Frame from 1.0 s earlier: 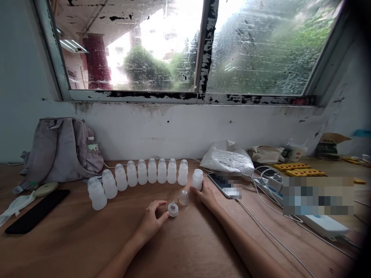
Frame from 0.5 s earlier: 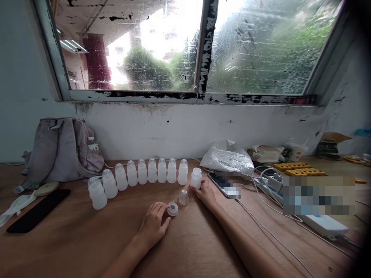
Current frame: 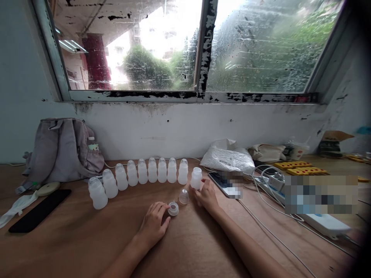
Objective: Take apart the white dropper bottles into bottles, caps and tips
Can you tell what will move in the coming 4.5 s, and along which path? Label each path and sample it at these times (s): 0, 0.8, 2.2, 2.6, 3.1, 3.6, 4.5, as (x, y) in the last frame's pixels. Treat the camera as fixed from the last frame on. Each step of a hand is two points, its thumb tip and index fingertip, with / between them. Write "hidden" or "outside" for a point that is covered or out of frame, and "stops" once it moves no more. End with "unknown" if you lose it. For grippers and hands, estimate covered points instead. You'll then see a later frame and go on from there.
white screw ring: (173, 209) (168, 210) (152, 206) (151, 206) (149, 205) (138, 200) (134, 200)
clear silicone tip: (173, 207) (168, 209) (153, 206) (152, 205) (152, 204) (158, 200) (160, 198)
left hand: (168, 217)/(172, 208) (169, 219)/(168, 209) (154, 206)/(154, 202) (154, 208)/(151, 202) (154, 207)/(150, 201) (141, 201)/(136, 195) (137, 199)/(131, 194)
right hand: (194, 187)/(201, 180) (169, 208)/(170, 204) (156, 201)/(153, 200) (157, 204)/(154, 198) (157, 205)/(155, 197) (160, 199)/(160, 195) (171, 194)/(168, 188)

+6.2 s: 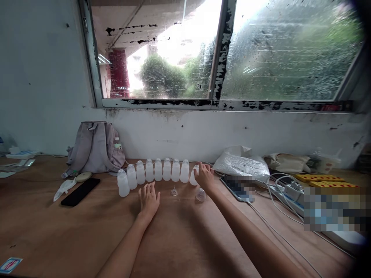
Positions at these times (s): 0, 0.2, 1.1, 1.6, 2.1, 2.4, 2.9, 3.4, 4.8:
white plastic bottle: (194, 176) (190, 183) (184, 209) (183, 213) (175, 212) (167, 198) (169, 198) (176, 204) (175, 208)
clear dome cap: hidden (198, 176) (197, 198) (198, 198) (217, 185) (211, 196) stops
white screw ring: hidden hidden (193, 201) (193, 202) (185, 200) (171, 184) (171, 184) (184, 197) (184, 196)
clear silicone tip: hidden hidden hidden hidden (190, 197) (172, 179) (173, 178) (187, 195) (189, 192)
left hand: (158, 192)/(156, 183) (168, 194)/(165, 184) (189, 210)/(186, 207) (184, 202)/(192, 213) (174, 199)/(186, 215) (164, 189)/(176, 193) (168, 190)/(175, 194) (180, 210)/(177, 195) (174, 196)/(185, 208)
right hand: (195, 170)/(196, 165) (194, 175)/(195, 169) (199, 186)/(199, 198) (200, 186)/(200, 199) (221, 180)/(218, 184) (209, 187)/(213, 191) (212, 182)/(213, 187) unknown

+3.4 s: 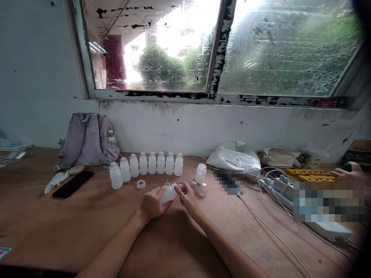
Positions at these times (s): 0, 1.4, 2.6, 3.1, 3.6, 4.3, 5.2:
white plastic bottle: (168, 195) (167, 200) (166, 186) (188, 167) (191, 170) stops
white screw ring: (176, 189) (176, 188) (175, 198) (175, 198) (175, 198) (172, 196) (172, 195)
clear silicone tip: (179, 187) (181, 184) (175, 196) (175, 196) (175, 196) (172, 194) (173, 194)
left hand: (171, 202)/(169, 187) (166, 188)/(176, 199) (167, 190)/(164, 181) (165, 189)/(165, 183) (165, 190)/(167, 188) (165, 194)/(168, 191) (173, 205)/(174, 191)

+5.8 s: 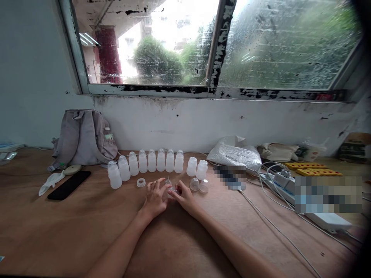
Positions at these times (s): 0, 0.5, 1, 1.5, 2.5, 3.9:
white plastic bottle: (179, 163) (179, 163) (179, 163) (179, 163) (179, 164) (165, 191)
white screw ring: (170, 192) (153, 181) (150, 182) stops
clear silicone tip: (173, 192) (177, 190) (175, 186) (172, 183) stops
clear dome cap: (180, 154) (180, 154) (180, 154) (180, 154) hidden (186, 170)
left hand: (170, 198)/(172, 186) (154, 185)/(152, 176) (152, 185)/(148, 176) (153, 186)/(151, 177) (153, 184)/(149, 175) (168, 199)/(164, 192)
right hand: (170, 191)/(178, 192) (176, 189)/(180, 187) (178, 187)/(177, 182) (175, 183)/(173, 178) (180, 158)/(180, 152) (193, 167)/(190, 164)

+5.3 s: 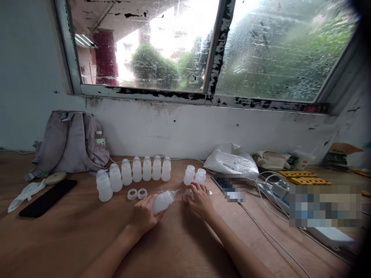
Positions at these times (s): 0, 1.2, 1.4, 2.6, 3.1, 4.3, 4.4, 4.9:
white plastic bottle: (162, 203) (167, 221) (164, 222) (158, 198) (162, 200) (179, 174) stops
white screw ring: (170, 196) (177, 205) (175, 204) hidden (171, 213) stops
clear silicone tip: (175, 193) (181, 201) (178, 199) hidden (171, 210) stops
left hand: (164, 209)/(159, 196) (174, 219)/(174, 224) (164, 208)/(176, 223) (159, 197)/(163, 196) (166, 207)/(162, 192) (158, 206)/(163, 200) stops
right hand: (190, 195)/(187, 189) (175, 198)/(180, 208) (176, 199)/(174, 199) unknown

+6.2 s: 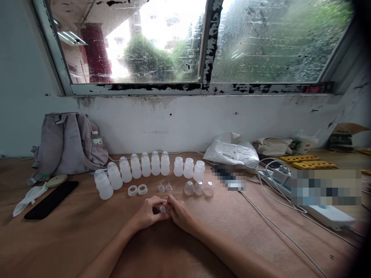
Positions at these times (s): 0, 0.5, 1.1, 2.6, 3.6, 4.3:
white plastic bottle: (165, 164) (165, 164) (165, 164) (165, 164) (164, 189) (172, 208)
white screw ring: (164, 208) (163, 208) (158, 197) (146, 188) stops
clear silicone tip: (165, 208) (166, 209) (173, 192) (176, 187) stops
left hand: (169, 216)/(171, 205) (168, 213)/(172, 203) (159, 201)/(159, 189) (145, 192)/(145, 184) (161, 198)/(154, 180) (169, 205)/(174, 212)
right hand: (167, 205)/(169, 209) (168, 205)/(172, 210) (174, 194)/(175, 190) (174, 182)/(174, 171) (177, 179)/(176, 171) (188, 182)/(194, 194)

